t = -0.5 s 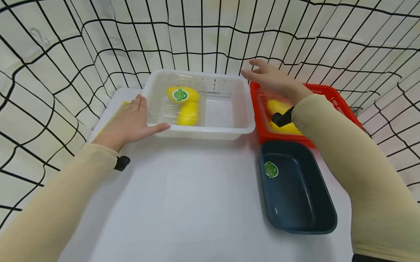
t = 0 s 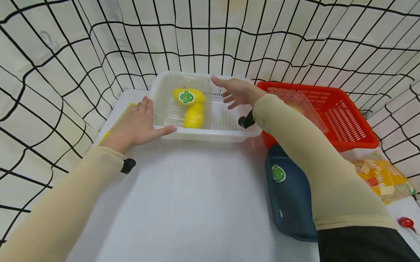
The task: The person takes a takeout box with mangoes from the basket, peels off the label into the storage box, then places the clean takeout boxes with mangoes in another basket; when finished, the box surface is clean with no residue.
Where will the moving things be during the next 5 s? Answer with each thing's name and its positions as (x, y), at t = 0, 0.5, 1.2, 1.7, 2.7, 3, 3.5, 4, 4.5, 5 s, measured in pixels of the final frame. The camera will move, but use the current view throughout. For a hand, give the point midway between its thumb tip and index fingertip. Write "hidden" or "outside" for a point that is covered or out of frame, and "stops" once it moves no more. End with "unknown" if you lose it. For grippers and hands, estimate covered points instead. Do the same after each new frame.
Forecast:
clear takeout box with two mangoes: (184, 103) (184, 103) (184, 101) (184, 99) (201, 90) (208, 94) (210, 158) (216, 196) (216, 200) (215, 203)
round green and white label: (186, 97) (186, 97) (184, 93) (182, 90) (199, 80) (207, 86) (212, 154) (215, 190) stops
right hand: (208, 82) (197, 98) (194, 90) (191, 85) (207, 75) (215, 82) (220, 144) (220, 183) (224, 188) (224, 187)

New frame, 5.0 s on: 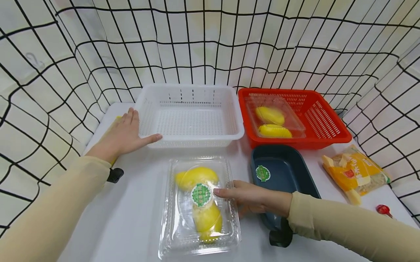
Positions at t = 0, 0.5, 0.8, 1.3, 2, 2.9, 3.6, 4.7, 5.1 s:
clear takeout box with two mangoes: (201, 205) (200, 205) (200, 205) (200, 206) (206, 204) (206, 196) (206, 196) (205, 186) (205, 185)
round green and white label: (201, 194) (201, 194) (201, 195) (201, 194) (204, 192) (205, 185) (204, 185) (205, 180) (205, 179)
right hand: (210, 189) (210, 189) (211, 187) (209, 185) (210, 177) (205, 193) unknown

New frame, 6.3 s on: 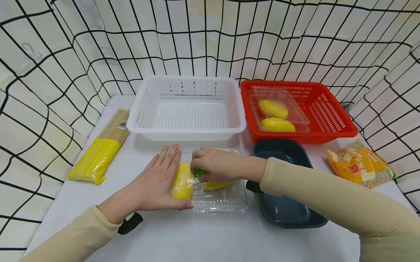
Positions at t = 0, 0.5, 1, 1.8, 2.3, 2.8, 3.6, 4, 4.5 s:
round green and white label: (201, 173) (203, 173) (204, 173) (206, 173) (228, 174) (257, 166) (273, 177) (271, 186) (269, 189)
right hand: (189, 179) (188, 179) (189, 176) (201, 168) (225, 163) (253, 159) (263, 168) (261, 176) (259, 179)

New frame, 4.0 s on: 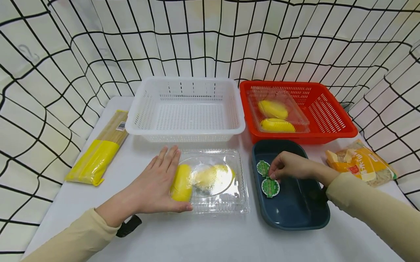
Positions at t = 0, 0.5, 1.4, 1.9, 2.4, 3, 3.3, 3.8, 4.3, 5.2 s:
round green and white label: (270, 187) (269, 190) (267, 191) (270, 197) stops
right hand: (260, 177) (259, 180) (258, 182) (257, 176) (251, 162) (221, 162) (212, 171) (209, 176) (208, 177) (201, 170)

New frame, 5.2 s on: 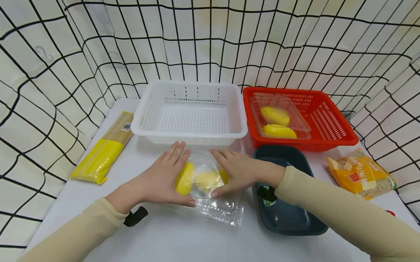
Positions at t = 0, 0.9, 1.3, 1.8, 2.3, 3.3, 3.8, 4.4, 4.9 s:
clear takeout box with two mangoes: (205, 184) (201, 190) (205, 191) (205, 191) (205, 191) (203, 185) (204, 185) (209, 185) (215, 182)
left hand: (185, 174) (181, 175) (185, 172) (183, 169) (184, 171) (181, 162) (180, 160) (149, 118) unknown
right hand: (203, 172) (206, 173) (209, 166) (214, 172) (216, 173) (206, 168) (208, 168) (214, 168) (223, 165)

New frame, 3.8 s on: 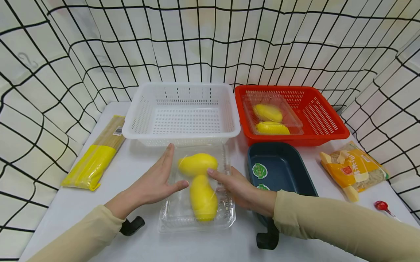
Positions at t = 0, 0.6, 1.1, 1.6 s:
clear takeout box with two mangoes: (198, 186) (203, 186) (209, 182) (247, 148)
left hand: (173, 162) (139, 121) unknown
right hand: (201, 168) (208, 168) (216, 164) (259, 127)

